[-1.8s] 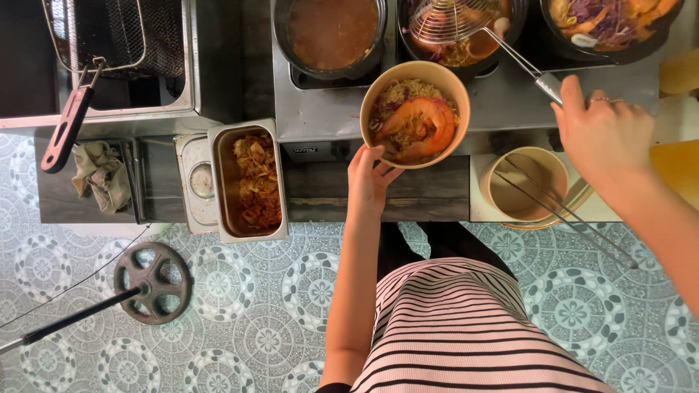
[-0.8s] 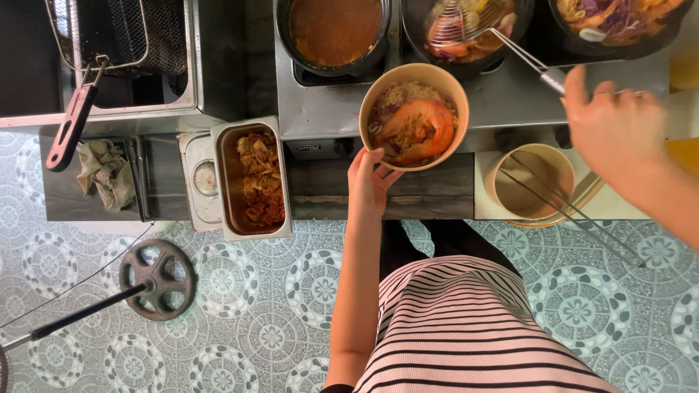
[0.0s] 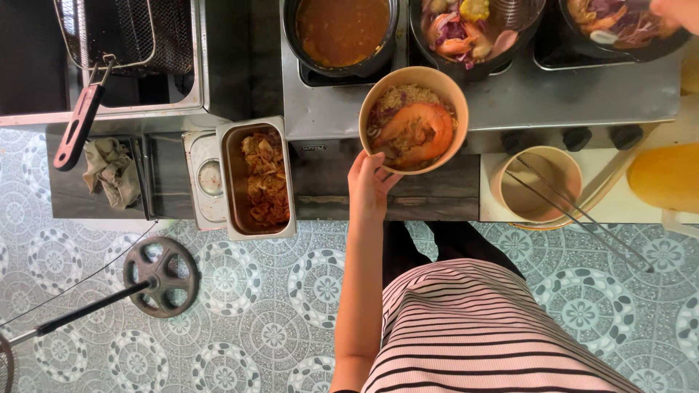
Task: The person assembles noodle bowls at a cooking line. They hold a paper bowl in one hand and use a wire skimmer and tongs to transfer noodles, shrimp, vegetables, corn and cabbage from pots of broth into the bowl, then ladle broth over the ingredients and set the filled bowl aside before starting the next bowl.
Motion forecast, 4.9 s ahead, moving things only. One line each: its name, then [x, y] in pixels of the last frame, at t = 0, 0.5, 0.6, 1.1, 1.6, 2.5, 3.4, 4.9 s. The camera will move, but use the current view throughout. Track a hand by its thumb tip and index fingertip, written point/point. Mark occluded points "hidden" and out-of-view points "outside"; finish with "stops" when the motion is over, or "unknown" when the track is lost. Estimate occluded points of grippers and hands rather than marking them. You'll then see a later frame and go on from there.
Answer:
paper bowl: [414, 120] [406, 118] [405, 118] [407, 107] [407, 90] [419, 67] [467, 36] [478, 9]
wire skimmer: [535, 7] [521, 57] [519, 62] [527, 64] [546, 48] [621, 31] [583, 47] [625, 22]
left hand: [379, 155]/[382, 143] [371, 153]/[375, 141] [371, 152]/[375, 141] [373, 142]/[377, 132] [379, 122]/[372, 115] [399, 88]/[388, 90] [450, 44]/[440, 49] [451, 20]/[445, 28]
right hand: [609, 27]/[637, 24] [573, 92]/[575, 118] [564, 96]/[562, 124] [581, 94]/[566, 121] [609, 87]/[591, 116] [686, 59]/[646, 100] [674, 113]/[636, 154] [670, 130]/outside

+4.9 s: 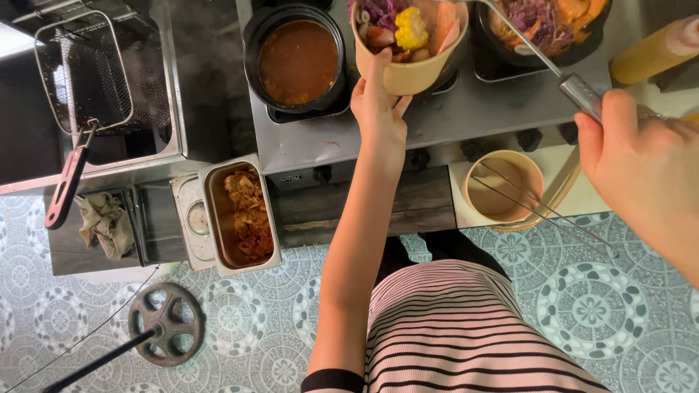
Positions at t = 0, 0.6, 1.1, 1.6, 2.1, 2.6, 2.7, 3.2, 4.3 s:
paper bowl: [408, 42] [415, 45] [429, 107] [426, 99] [420, 131] [422, 120] [420, 112] [400, 154] [400, 162]
wire skimmer: [524, 39] [578, 16] [483, 53] [538, 29] [505, 71] [520, 93] [518, 95] [464, 42] hidden
left hand: [385, 54]/[385, 60] [371, 72]/[381, 71] [363, 93]/[383, 103] [367, 100]/[385, 106] [363, 116]/[381, 124] [365, 118]/[381, 123] [364, 117]/[379, 121] [356, 172]/[363, 161] [362, 182]/[360, 166]
right hand: [583, 125]/[617, 130] [610, 87]/[583, 106] [562, 97]/[541, 118] [621, 103]/[590, 115] [585, 122]/[560, 138] [621, 151]/[599, 144] [616, 158]/[602, 145] [510, 92]/[531, 94] unknown

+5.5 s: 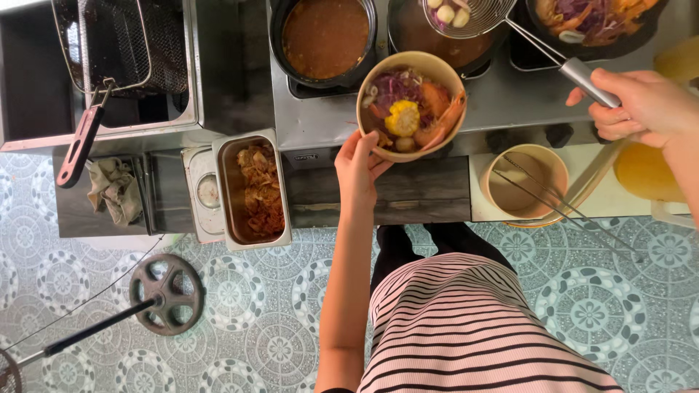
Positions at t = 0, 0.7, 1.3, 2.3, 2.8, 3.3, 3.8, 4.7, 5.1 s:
paper bowl: [412, 106] [447, 39] [461, 39] [481, 78] outside outside outside outside outside
wire skimmer: [526, 36] [540, 62] [572, 71] [598, 148] outside outside outside outside outside
left hand: [371, 134]/[374, 126] [407, 57]/[413, 62] [409, 76]/[415, 79] [429, 118]/[432, 102] [635, 268]/[642, 243] outside outside outside outside
right hand: [598, 75]/[575, 105] [601, 155]/[623, 148] [622, 168]/[646, 167] [621, 258]/[630, 249] outside outside outside outside outside

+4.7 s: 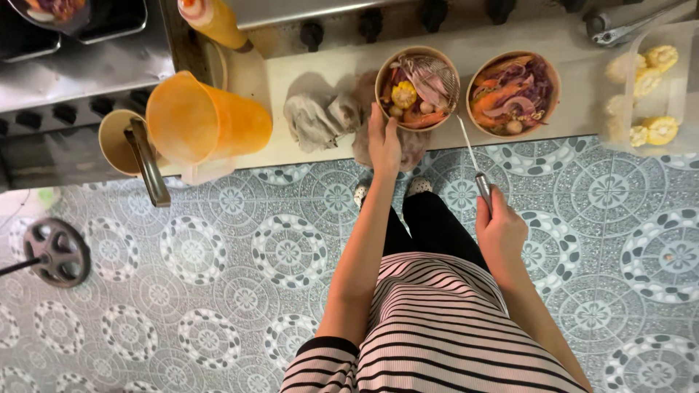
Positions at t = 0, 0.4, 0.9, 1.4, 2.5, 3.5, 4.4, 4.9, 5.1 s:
wire skimmer: [464, 133] [463, 125] [222, 138] [126, 140] [172, 143] outside outside outside outside
metal tongs: [146, 164] [146, 164] [146, 164] [158, 167] [171, 139] [203, 141] stops
paper bowl: [127, 142] [127, 142] [127, 142] [127, 142] [127, 142] [169, 144] [105, 102] [78, 69] [73, 61]
left hand: [391, 121]/[377, 105] [389, 142]/[381, 131] [180, 206]/[175, 208] [185, 177]/[194, 184] [167, 141]/[184, 147] [137, 159]/[145, 157] [73, 133]/[88, 127] [50, 105]/[64, 104] [47, 98]/[60, 100]
right hand: [481, 196]/[492, 185] [478, 200]/[482, 189] [271, 214]/[263, 217] [179, 209]/[181, 212] [181, 202]/[187, 192] [84, 7]/outside unknown

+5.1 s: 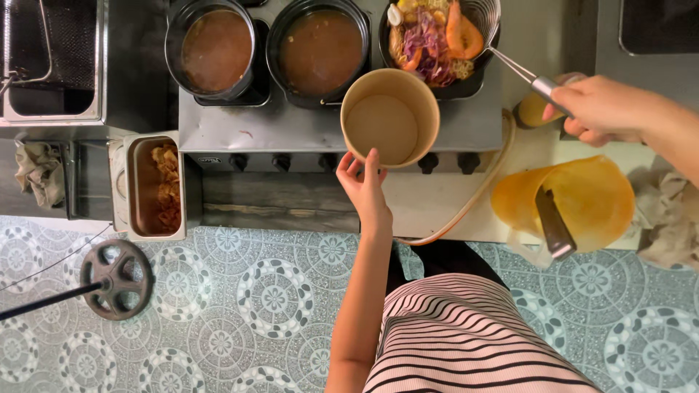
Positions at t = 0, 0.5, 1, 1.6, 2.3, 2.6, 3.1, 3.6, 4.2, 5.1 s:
wire skimmer: [507, 61] [500, 61] [498, 66] [507, 67] [502, 72] [505, 71] [512, 65] [523, 56] [585, 42] [647, 60]
paper bowl: [390, 119] [385, 112] [381, 103] [373, 102] [377, 106] [377, 106] [382, 107] [383, 97] [373, 69] [375, 55]
left hand: [372, 153]/[353, 152] [372, 147]/[353, 150] [365, 138]/[344, 141] [355, 137]/[334, 138] [358, 139]/[336, 139] [359, 139]/[337, 141] [364, 138]/[339, 138] [362, 118]/[333, 118] [363, 73]/[320, 73] [366, 42]/[319, 47]
right hand: [555, 95]/[549, 117] [553, 91]/[549, 119] [551, 99]/[540, 122] [571, 103]/[556, 125] [558, 109]/[547, 131] [564, 114]/[553, 134] [572, 116]/[558, 136] [592, 110]/[574, 134] [650, 85]/[617, 119] [678, 65]/[630, 100]

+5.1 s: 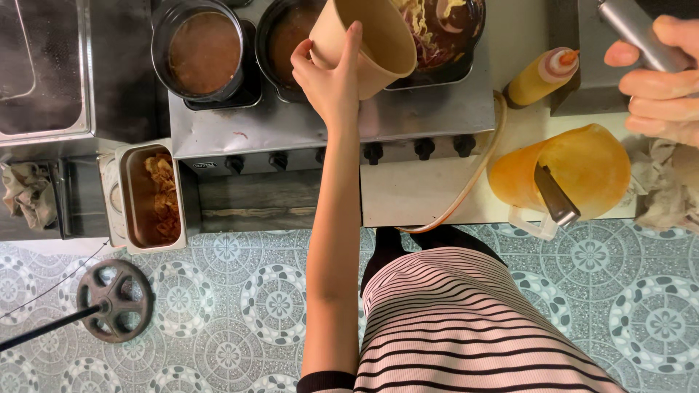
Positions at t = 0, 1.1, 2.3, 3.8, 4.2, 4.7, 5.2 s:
wire skimmer: [631, 24] [671, 9] [515, 38] outside outside outside [540, 2]
paper bowl: [365, 44] [378, 30] [439, 20] [426, 29] [422, 42] [421, 36] [426, 46]
left hand: [356, 29]/[308, 40] outside/[319, 21] [408, 15]/[382, 27] [362, 25]/[376, 33] [364, 37]/[374, 43] [360, 38]/[371, 44] [371, 34]/[377, 47]
right hand: [661, 26]/[619, 64] [671, 5]/[630, 45] [597, 90]/[582, 124] [601, 51]/[589, 70] [621, 64]/[598, 75] [634, 72]/[613, 79] [606, 78]/[581, 96]

